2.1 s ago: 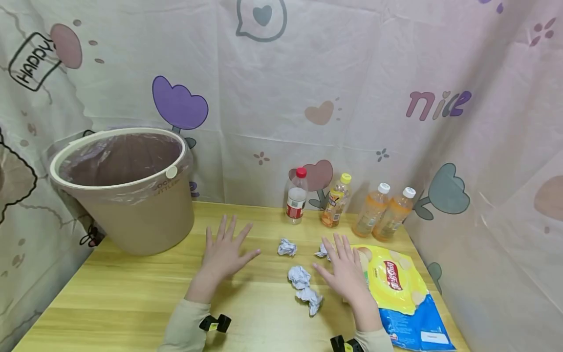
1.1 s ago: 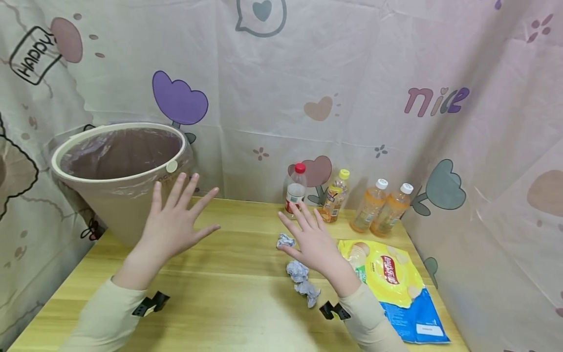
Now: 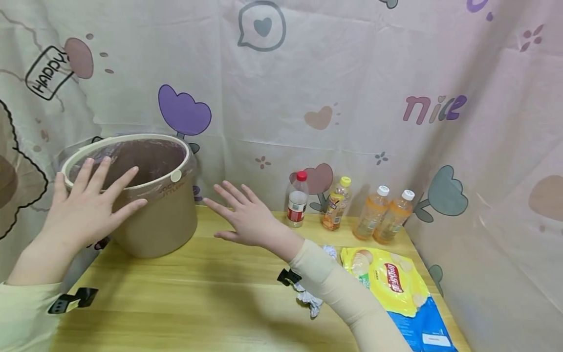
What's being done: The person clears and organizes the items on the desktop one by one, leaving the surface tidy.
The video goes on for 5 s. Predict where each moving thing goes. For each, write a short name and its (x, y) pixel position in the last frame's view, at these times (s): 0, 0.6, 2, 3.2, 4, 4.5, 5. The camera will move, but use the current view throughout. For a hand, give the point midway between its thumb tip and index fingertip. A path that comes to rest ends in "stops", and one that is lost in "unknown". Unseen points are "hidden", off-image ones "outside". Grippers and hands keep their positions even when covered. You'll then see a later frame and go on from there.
beige trash can with plastic liner: (139, 195) (139, 195) (141, 195) (168, 200) (187, 204) (200, 207) (212, 208)
left hand: (130, 184) (108, 168) (94, 158) (129, 164) (152, 167) (166, 170) (182, 173)

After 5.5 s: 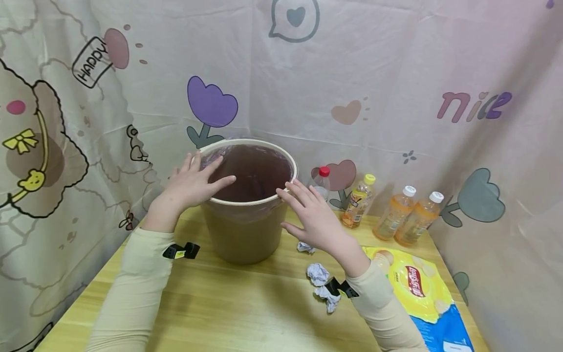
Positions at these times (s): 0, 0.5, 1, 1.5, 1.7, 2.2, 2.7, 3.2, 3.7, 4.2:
crumpled white paper ball: (328, 298) (328, 298) (328, 298) (328, 298) (328, 298) (328, 298) (328, 298) (329, 296) (329, 295) (328, 282)
right hand: (274, 208) (273, 208) (298, 220) (324, 246) (327, 260) (323, 283) (321, 296) (321, 299) (322, 298) (324, 287)

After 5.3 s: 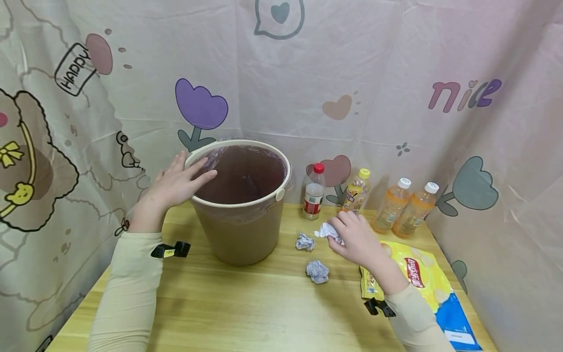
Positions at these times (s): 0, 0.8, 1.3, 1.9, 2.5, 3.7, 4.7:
crumpled white paper ball: (330, 232) (325, 197) (314, 182) (293, 160) (268, 152) hidden hidden
right hand: (324, 232) (321, 194) (311, 180) (289, 156) (263, 148) (247, 152) (286, 156)

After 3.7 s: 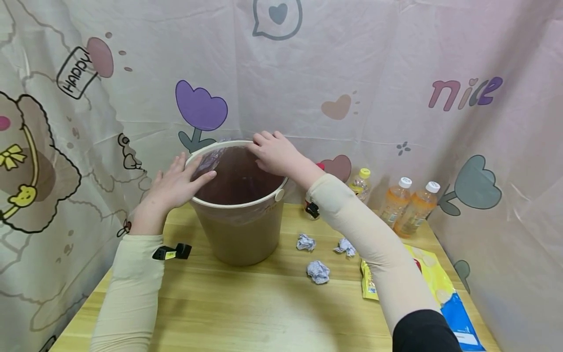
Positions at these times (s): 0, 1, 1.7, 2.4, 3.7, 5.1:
right hand: (247, 153) (284, 156) (304, 173) (319, 216) (311, 267) (309, 279)

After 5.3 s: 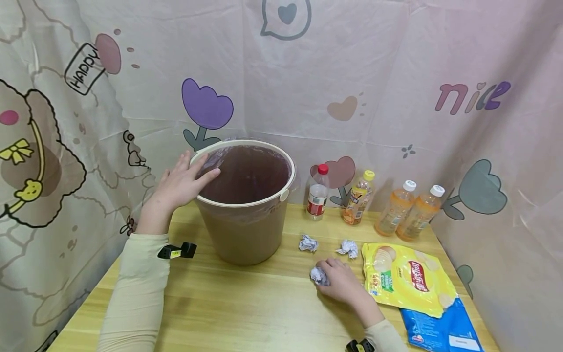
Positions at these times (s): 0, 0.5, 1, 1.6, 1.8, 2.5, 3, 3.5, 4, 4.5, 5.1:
crumpled white paper ball: (319, 276) (321, 271) (323, 260) (324, 244) (325, 235) (321, 214) (314, 193) (304, 176) (284, 167) (264, 164) (250, 165)
right hand: (312, 280) (313, 274) (315, 262) (317, 246) (318, 235) (315, 213) (307, 191) (296, 173) (276, 164) (254, 161) (239, 162)

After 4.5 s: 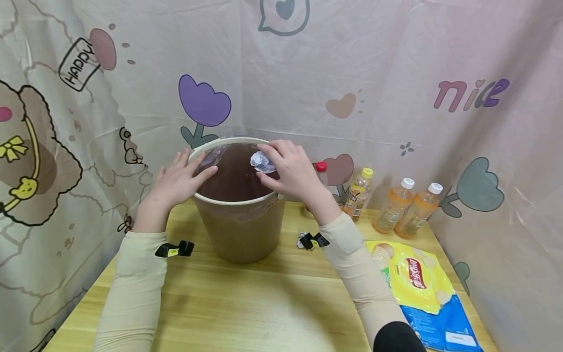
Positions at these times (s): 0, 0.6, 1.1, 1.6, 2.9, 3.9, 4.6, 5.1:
crumpled white paper ball: (262, 162) (248, 163) (246, 165) hidden hidden hidden hidden hidden
right hand: (252, 159) (237, 160) (234, 161) (241, 164) (290, 192) (297, 232) (296, 237) (296, 239)

